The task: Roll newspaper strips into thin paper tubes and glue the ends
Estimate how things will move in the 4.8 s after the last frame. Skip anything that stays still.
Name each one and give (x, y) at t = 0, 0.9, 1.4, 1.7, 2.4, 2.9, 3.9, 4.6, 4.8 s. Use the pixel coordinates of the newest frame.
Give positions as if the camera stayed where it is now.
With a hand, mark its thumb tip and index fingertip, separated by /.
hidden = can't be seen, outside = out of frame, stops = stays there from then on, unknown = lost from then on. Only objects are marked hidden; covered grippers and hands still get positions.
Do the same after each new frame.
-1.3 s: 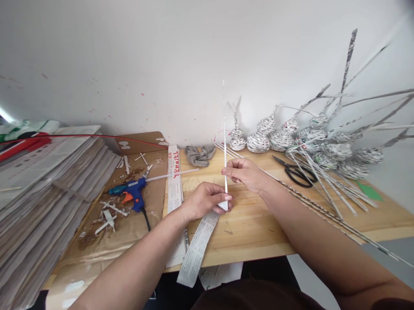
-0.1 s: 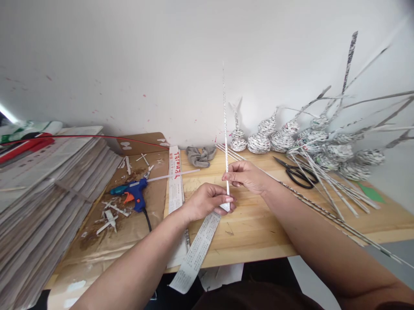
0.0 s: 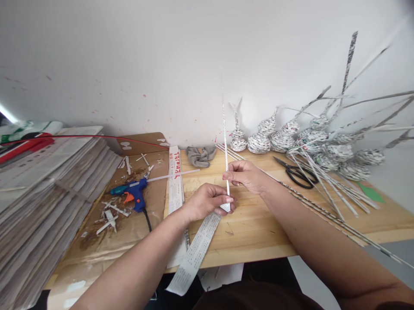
newspaper strip rolled into a thin tube: (228, 181) (226, 171) (227, 170) (227, 168) (228, 163) (229, 160) (230, 152) (229, 144) (231, 141)

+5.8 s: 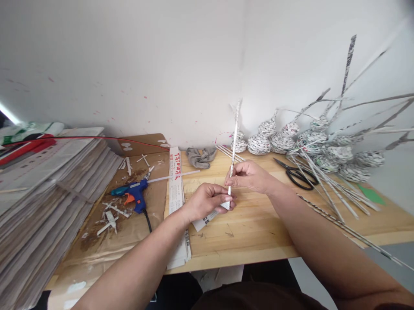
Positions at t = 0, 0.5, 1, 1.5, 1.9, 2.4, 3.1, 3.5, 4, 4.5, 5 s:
newspaper strip rolled into a thin tube: (235, 134) (232, 129) (240, 123) (233, 118) (300, 130) (306, 156) (311, 186) (311, 192) (318, 194) (312, 203) (285, 184)
left hand: (234, 198)/(237, 203) (234, 198)/(237, 201) (233, 197)/(236, 200) (232, 197)/(235, 198) (223, 188)/(226, 187) (209, 173)/(211, 168) (211, 170)/(204, 156) (217, 156)/(214, 155) (210, 144)/(209, 140) (216, 176)/(218, 179) (190, 166)/(189, 167)
right hand: (229, 183)/(228, 183) (228, 184)/(227, 182) (227, 183)/(231, 181) (227, 185)/(229, 181) (222, 183)/(225, 180) (221, 173)/(225, 172) (235, 157)/(236, 156) (237, 156)/(236, 156) (235, 156)/(234, 156) (224, 165)/(224, 165) (205, 175)/(203, 174)

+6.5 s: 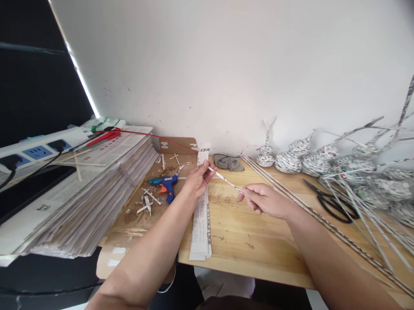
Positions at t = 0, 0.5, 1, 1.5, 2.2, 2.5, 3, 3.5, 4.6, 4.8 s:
newspaper strip rolled into a thin tube: (265, 205) (260, 212) (261, 217) (276, 236) (274, 243) (274, 247) (269, 244) (271, 247) (263, 244) (263, 240)
left hand: (208, 162)/(211, 162) (212, 163)/(212, 167) (212, 164)/(215, 165) (213, 164)/(216, 166) (216, 167)/(217, 169) stops
right hand: (241, 191)/(239, 202) (220, 180)/(223, 180) (221, 178)/(220, 188) (227, 185)/(225, 197) (270, 198)/(279, 210) (238, 210)/(243, 212) (242, 208)/(243, 217) (244, 207)/(241, 221) (235, 199)/(232, 211) (232, 200)/(236, 207)

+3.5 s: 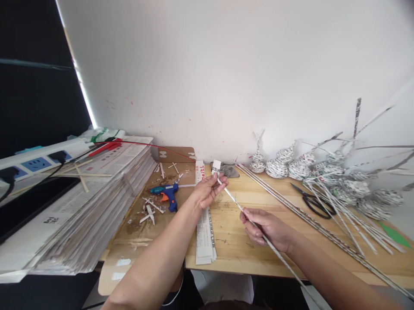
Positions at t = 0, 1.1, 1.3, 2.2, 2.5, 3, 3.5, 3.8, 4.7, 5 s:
newspaper strip rolled into a thin tube: (268, 243) (262, 241) (261, 237) (259, 237) (257, 237) (259, 239) (265, 249) (268, 245) (277, 254) (275, 251)
left hand: (217, 175)/(221, 175) (216, 173)/(219, 176) (216, 173)/(219, 177) (217, 174)/(219, 177) (218, 174)/(220, 177) (217, 174)/(219, 177) (214, 173)/(218, 176) (210, 171)/(213, 174) stops
right hand: (243, 208)/(241, 223) (235, 202)/(233, 213) (232, 203)/(236, 210) (231, 195)/(229, 208) (231, 196)/(231, 207) (228, 194)/(227, 205) (231, 198)/(230, 209) (236, 204)/(235, 214) (250, 217)/(245, 233) (227, 209)/(233, 210)

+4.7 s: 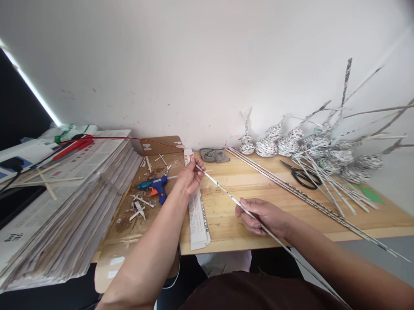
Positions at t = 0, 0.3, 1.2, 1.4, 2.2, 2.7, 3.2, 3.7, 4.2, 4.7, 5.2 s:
newspaper strip rolled into a thin tube: (267, 230) (266, 228) (255, 217) (257, 221) (257, 224) (261, 224) (262, 226) (263, 226) (260, 228) stops
right hand: (240, 199)/(236, 215) (218, 194)/(224, 194) (213, 178)/(215, 187) (213, 175)/(212, 186) (214, 183)/(217, 190) (228, 190)/(229, 202) (236, 195)/(232, 211) (237, 200)/(239, 210) (238, 198)/(236, 214) (232, 202)/(233, 213) (230, 196)/(230, 211)

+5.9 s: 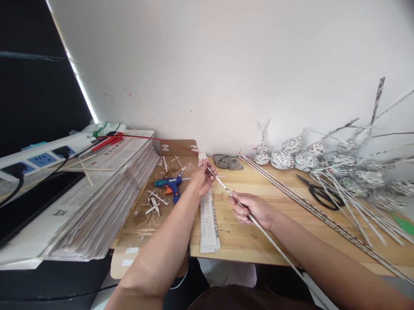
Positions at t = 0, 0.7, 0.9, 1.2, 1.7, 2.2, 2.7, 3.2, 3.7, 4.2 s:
newspaper strip rolled into a thin tube: (267, 235) (266, 232) (262, 231) (262, 229) (257, 229) (261, 230) (262, 230) (268, 232) stops
right hand: (232, 191)/(232, 204) (228, 186)/(227, 197) (226, 187)/(226, 197) (225, 187)/(227, 196) (225, 184)/(224, 194) (226, 183)/(225, 194) (229, 192)/(234, 202) (243, 197)/(245, 215) (240, 202)/(239, 216) (242, 200)/(242, 212)

